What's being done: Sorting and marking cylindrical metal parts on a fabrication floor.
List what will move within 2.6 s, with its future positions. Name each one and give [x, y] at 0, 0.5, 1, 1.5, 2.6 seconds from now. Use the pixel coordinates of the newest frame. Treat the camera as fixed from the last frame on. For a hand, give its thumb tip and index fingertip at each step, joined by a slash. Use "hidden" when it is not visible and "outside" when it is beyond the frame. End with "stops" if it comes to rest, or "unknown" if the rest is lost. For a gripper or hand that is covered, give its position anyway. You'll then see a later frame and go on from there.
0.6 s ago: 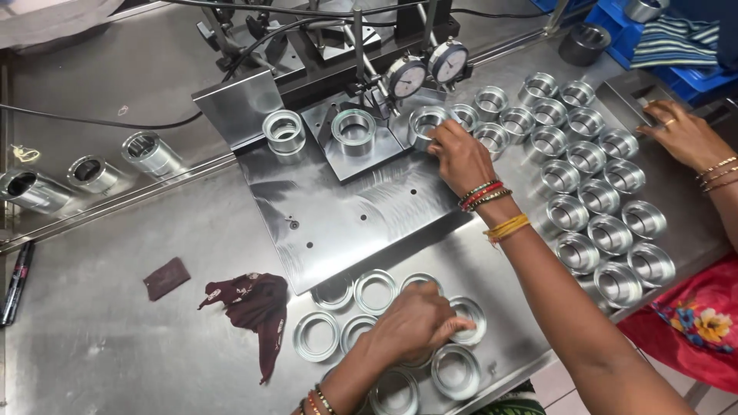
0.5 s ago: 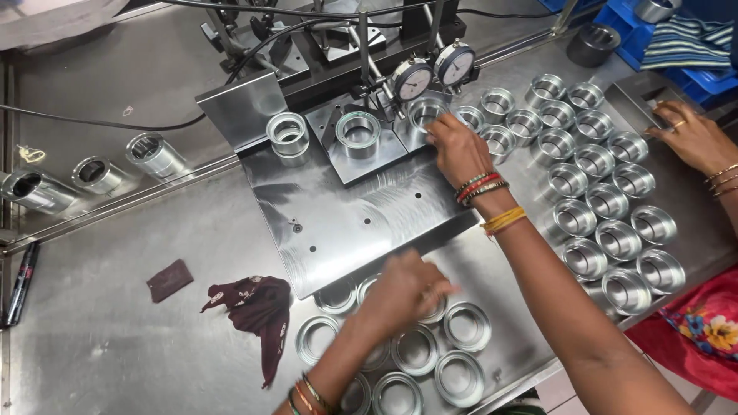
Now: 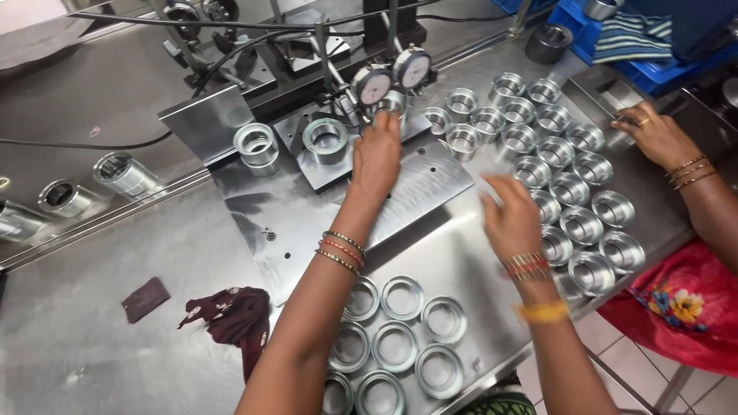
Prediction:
shiny metal ring: [391, 106] [462, 258] [431, 269] [431, 269] [381, 293]
shiny metal ring: [566, 284] [543, 256] [428, 154] [374, 120] [361, 287]
shiny metal ring: [401, 299] [403, 302] [404, 305] [378, 314] [332, 378]
shiny metal ring: [443, 319] [443, 319] [443, 319] [436, 323] [392, 366]
shiny metal ring: [439, 370] [439, 370] [439, 370] [437, 372] [365, 406]
left hand: [394, 146]/[393, 113] [470, 281]/[472, 260] [455, 338]/[440, 291] [439, 368]/[422, 336] [357, 399]/[384, 377]
right hand: [484, 197]/[488, 177] [525, 273]/[529, 261] [439, 171]/[435, 160] [381, 127]/[377, 119] [395, 289]/[371, 280]

